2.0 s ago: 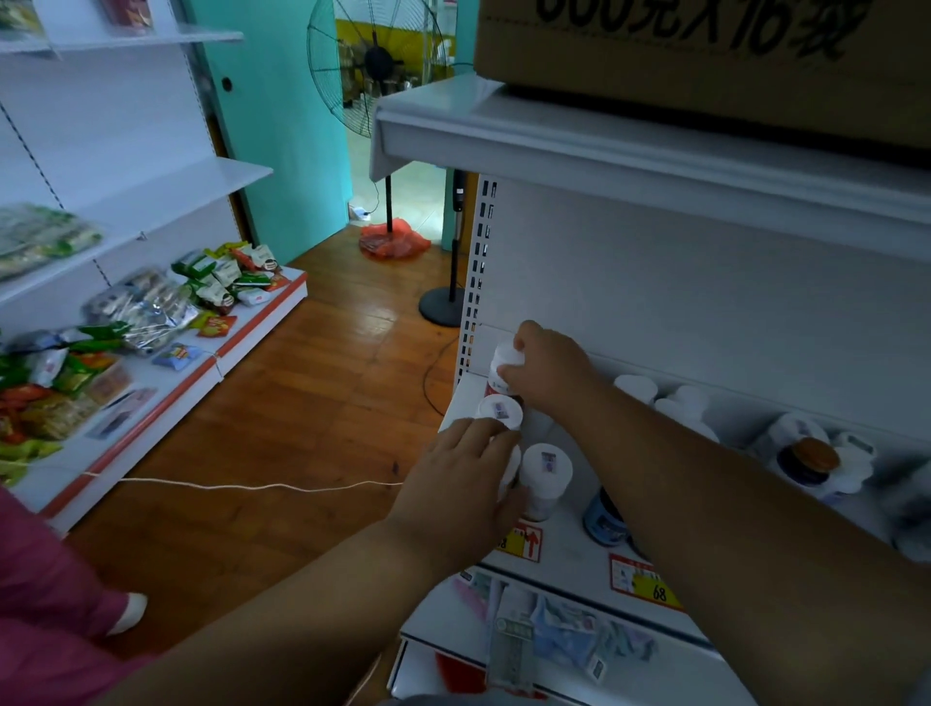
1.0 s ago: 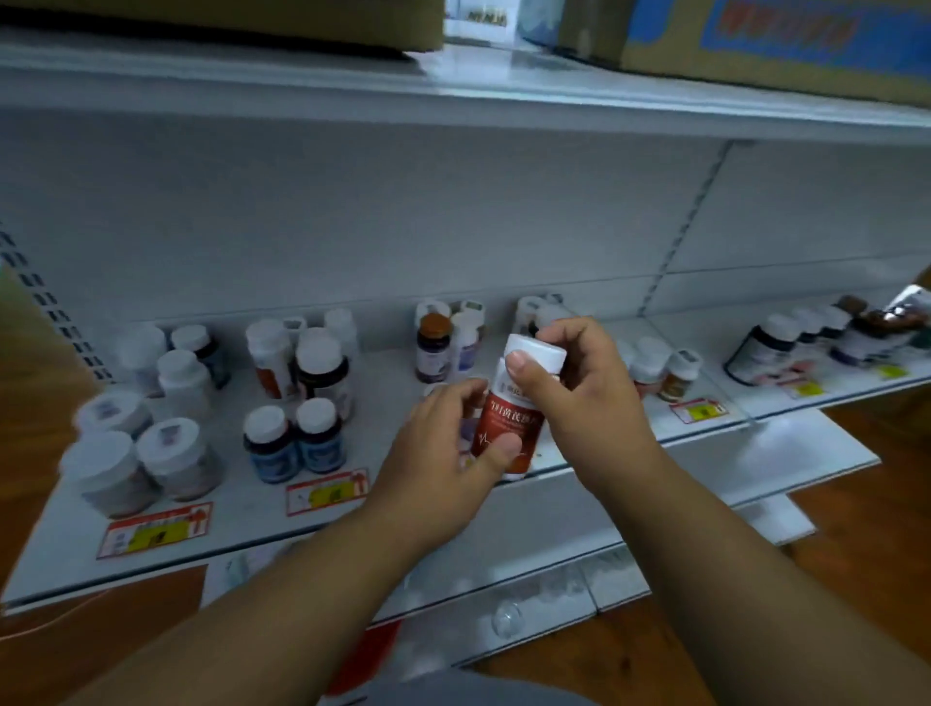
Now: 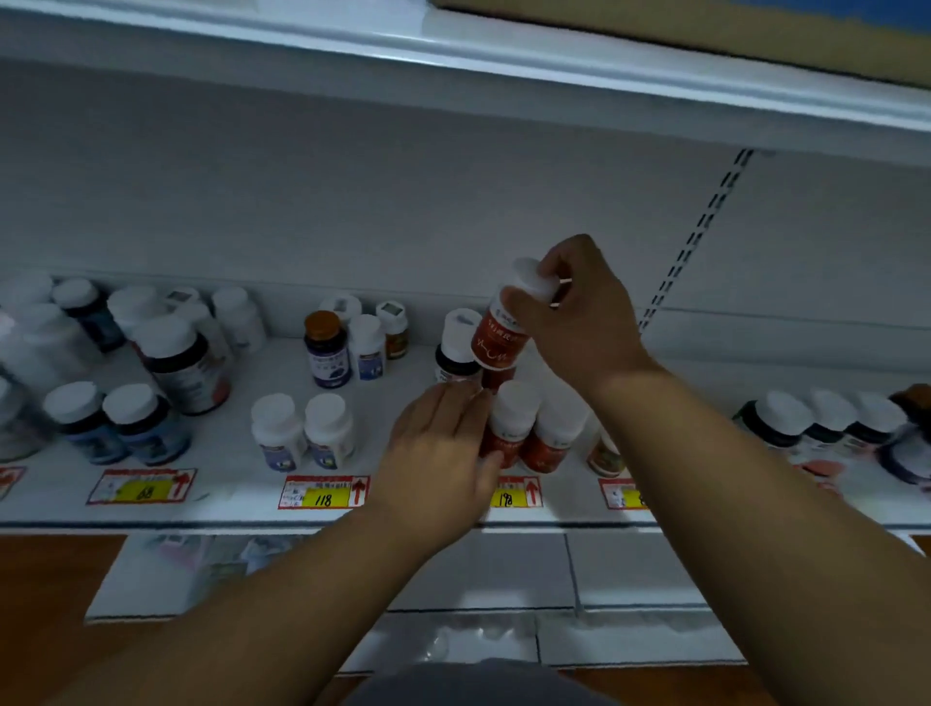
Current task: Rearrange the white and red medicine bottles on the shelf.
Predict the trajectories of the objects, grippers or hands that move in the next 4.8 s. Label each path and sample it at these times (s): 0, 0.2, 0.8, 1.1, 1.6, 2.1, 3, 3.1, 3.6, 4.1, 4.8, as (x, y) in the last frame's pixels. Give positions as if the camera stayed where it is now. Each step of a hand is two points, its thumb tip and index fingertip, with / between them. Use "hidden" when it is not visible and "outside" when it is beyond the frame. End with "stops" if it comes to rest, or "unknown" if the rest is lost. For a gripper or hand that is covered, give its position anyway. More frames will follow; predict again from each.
white bottle with red label: (511, 317) (479, 320) (513, 340) (509, 365) (513, 368) stops
dark bottle with pink and white label: (458, 357) (458, 357) (458, 357) (458, 357) (466, 348) (456, 301) (838, 364) (832, 359) (747, 377) stops
white bottle with red label: (498, 376) (498, 376) (498, 376) (498, 376) (498, 376) (498, 376) (498, 376) (498, 376) (498, 376) (498, 376) (487, 348)
left hand: (494, 457)/(477, 401) (480, 453)/(475, 403) (475, 454)/(473, 399) (507, 441)/(511, 393) (503, 427)/(495, 380) (457, 365)/(400, 309) (874, 430)/(826, 361) (861, 420)/(793, 359) (803, 436)/(801, 414) (812, 445)/(808, 408) (508, 403)/(507, 378)
right hand: (508, 289)/(542, 275) (475, 295)/(510, 282) (506, 317)/(536, 301) (504, 367)/(524, 356) (465, 339)/(475, 311) (491, 240)/(488, 243) (914, 306)/(890, 290) (905, 302)/(886, 283) (765, 372)/(761, 350) (756, 349)/(750, 346) (484, 331)/(497, 316)

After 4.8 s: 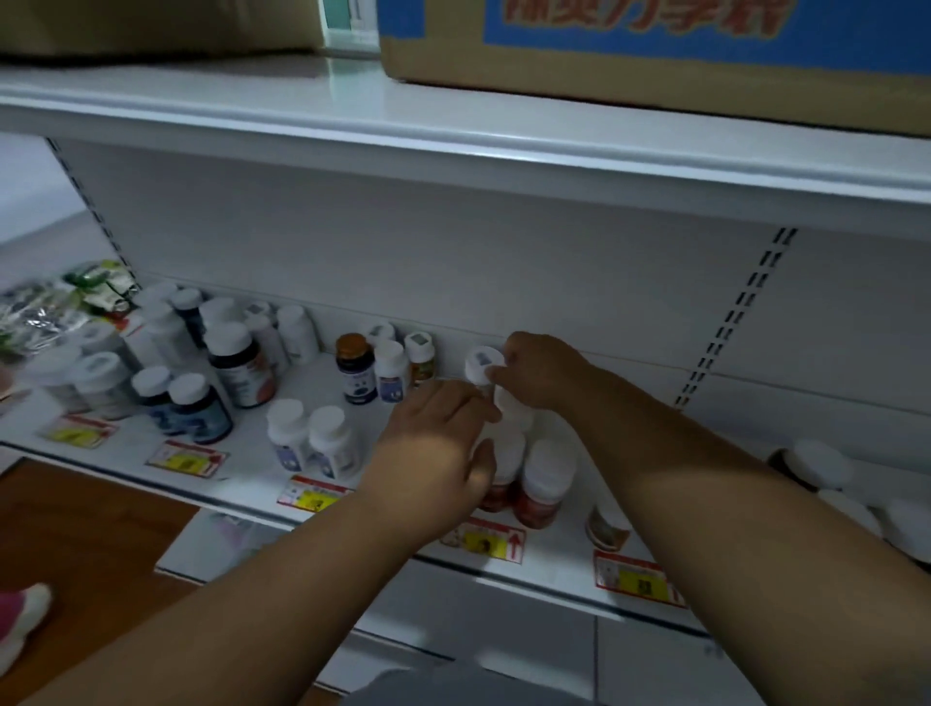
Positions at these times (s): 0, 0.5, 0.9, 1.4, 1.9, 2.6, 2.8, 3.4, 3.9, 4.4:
white bottle with red label: (495, 374) (476, 362) (469, 404) (480, 409) stops
white bottle with blue logo and grey text: (483, 367) (483, 367) (483, 367) (483, 367) (478, 370) (482, 361) (539, 394) outside outside hidden
left hand: (477, 442)/(482, 417) (443, 460)/(452, 432) (434, 459)/(457, 440) (455, 452)/(460, 424) (458, 420)/(458, 400) (490, 416)/(442, 347) (535, 458)/(492, 380) outside unknown
right hand: (490, 370)/(511, 357) (474, 313)/(490, 307) (460, 402)/(453, 377) (504, 364)/(494, 355) (479, 376)/(474, 357) (493, 321)/(501, 324) (527, 338)/(548, 353) outside outside unknown

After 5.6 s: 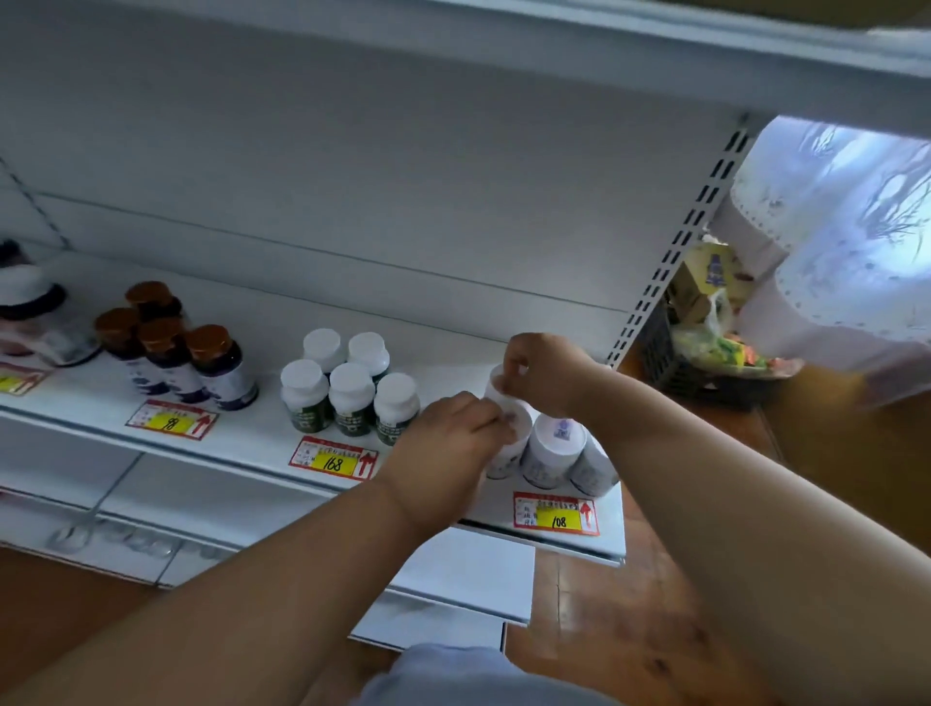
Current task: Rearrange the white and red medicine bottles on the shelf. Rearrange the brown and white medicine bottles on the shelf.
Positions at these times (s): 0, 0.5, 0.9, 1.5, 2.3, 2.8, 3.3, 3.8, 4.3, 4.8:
left hand: (471, 463)/(505, 437) (448, 449)/(456, 421) outside outside outside outside outside outside outside outside
right hand: (498, 375)/(512, 376) (432, 351)/(443, 352) outside outside outside outside outside outside outside outside

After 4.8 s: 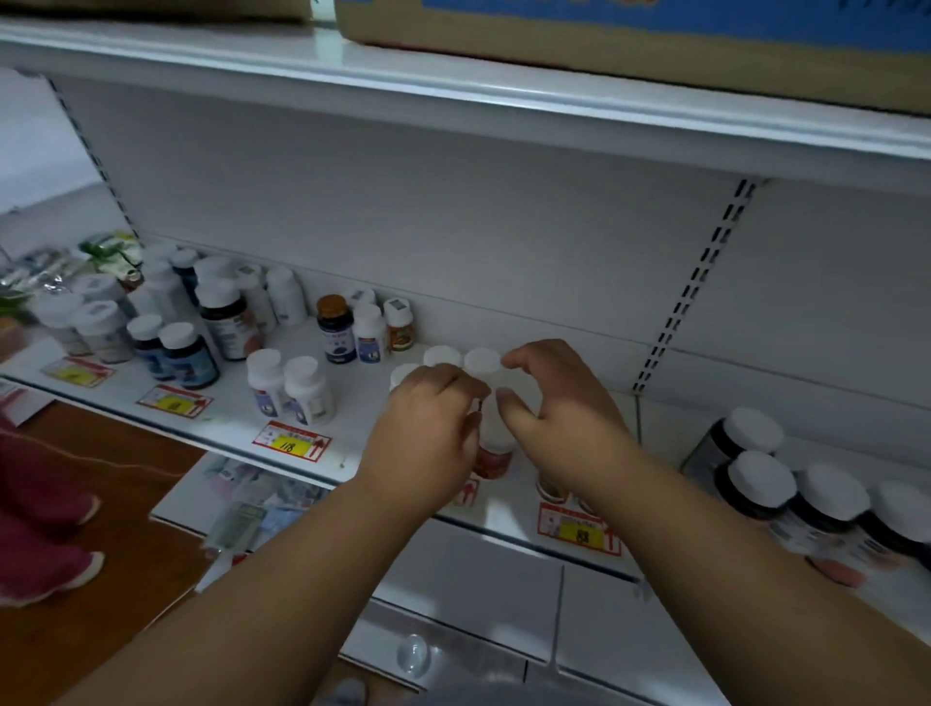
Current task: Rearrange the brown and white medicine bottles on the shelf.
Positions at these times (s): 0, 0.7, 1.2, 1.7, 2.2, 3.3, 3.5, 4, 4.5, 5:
small white bottle with blue label: (371, 333) (364, 339) (347, 385) (337, 398) stops
dark bottle with brown cap and purple label: (336, 329) (336, 329) (336, 329) (336, 329) (329, 329) outside outside outside outside outside
left hand: (461, 425)/(475, 395) (287, 361)/(300, 337) (307, 396)/(325, 345) (303, 393)/(317, 343) (258, 338)/(273, 302) outside outside outside outside outside
right hand: (491, 386)/(491, 356) (355, 334)/(367, 308) (320, 370)/(349, 345) (309, 367)/(338, 353) (311, 313)/(327, 300) outside outside outside outside outside

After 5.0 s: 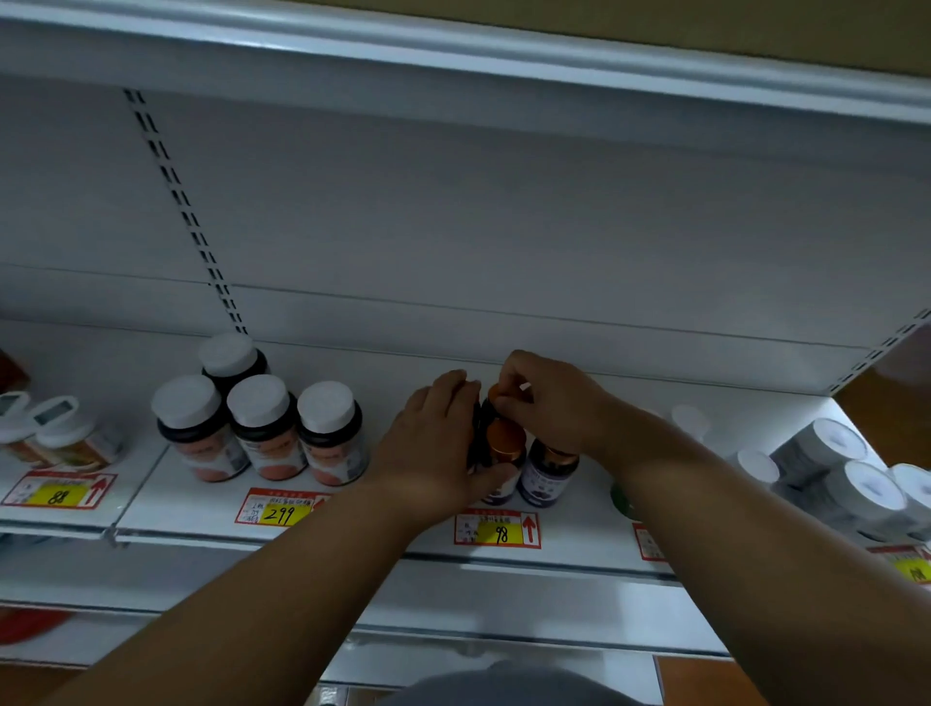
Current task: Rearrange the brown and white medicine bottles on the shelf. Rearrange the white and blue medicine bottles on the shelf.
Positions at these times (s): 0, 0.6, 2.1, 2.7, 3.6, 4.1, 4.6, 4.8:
dark bottle with brown cap and purple label: (502, 403) hidden hidden hidden (260, 399) (260, 399) (260, 399) hidden
small white bottle with orange label: hidden hidden outside outside outside (73, 434) (33, 438) (33, 438)
left hand: (515, 464)/(475, 374) (444, 447)/(408, 387) outside outside outside (65, 434)/(91, 370) outside outside
right hand: (497, 397)/(505, 393) (435, 354)/(439, 342) outside outside outside/(36, 320) (88, 431)/(125, 384) outside/(2, 302) outside

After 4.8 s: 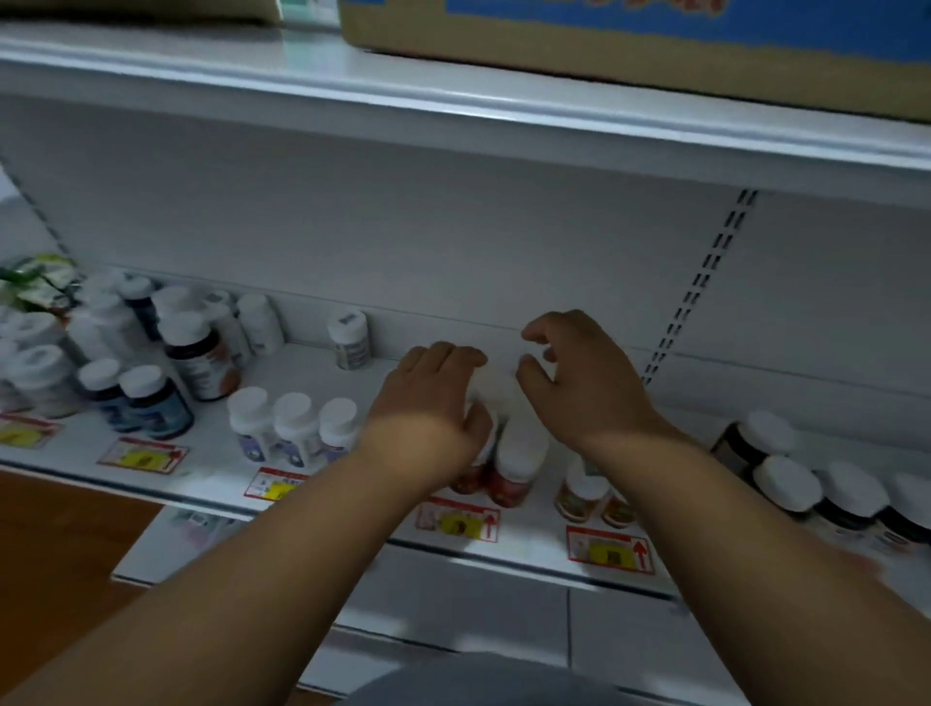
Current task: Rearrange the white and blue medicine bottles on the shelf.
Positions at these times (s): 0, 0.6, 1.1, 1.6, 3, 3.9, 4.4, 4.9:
white bottle with gold-trimmed label: (349, 338) (336, 339) (324, 311) (568, 422) outside outside outside outside
slim white bottle: (116, 325) (116, 325) (116, 325) (116, 325) (116, 325) (116, 325) (119, 313) (62, 257)
left hand: (469, 403)/(465, 365) (257, 343)/(268, 313) (260, 306)/(290, 293) (530, 437)/(543, 390) outside (29, 362)/(60, 306) (26, 358)/(52, 301) outside
right hand: (508, 349)/(509, 327) (319, 329)/(351, 308) (343, 290)/(333, 277) (595, 390)/(590, 379) outside (35, 334)/(51, 323) (79, 295)/(103, 289) (35, 228)/(21, 212)

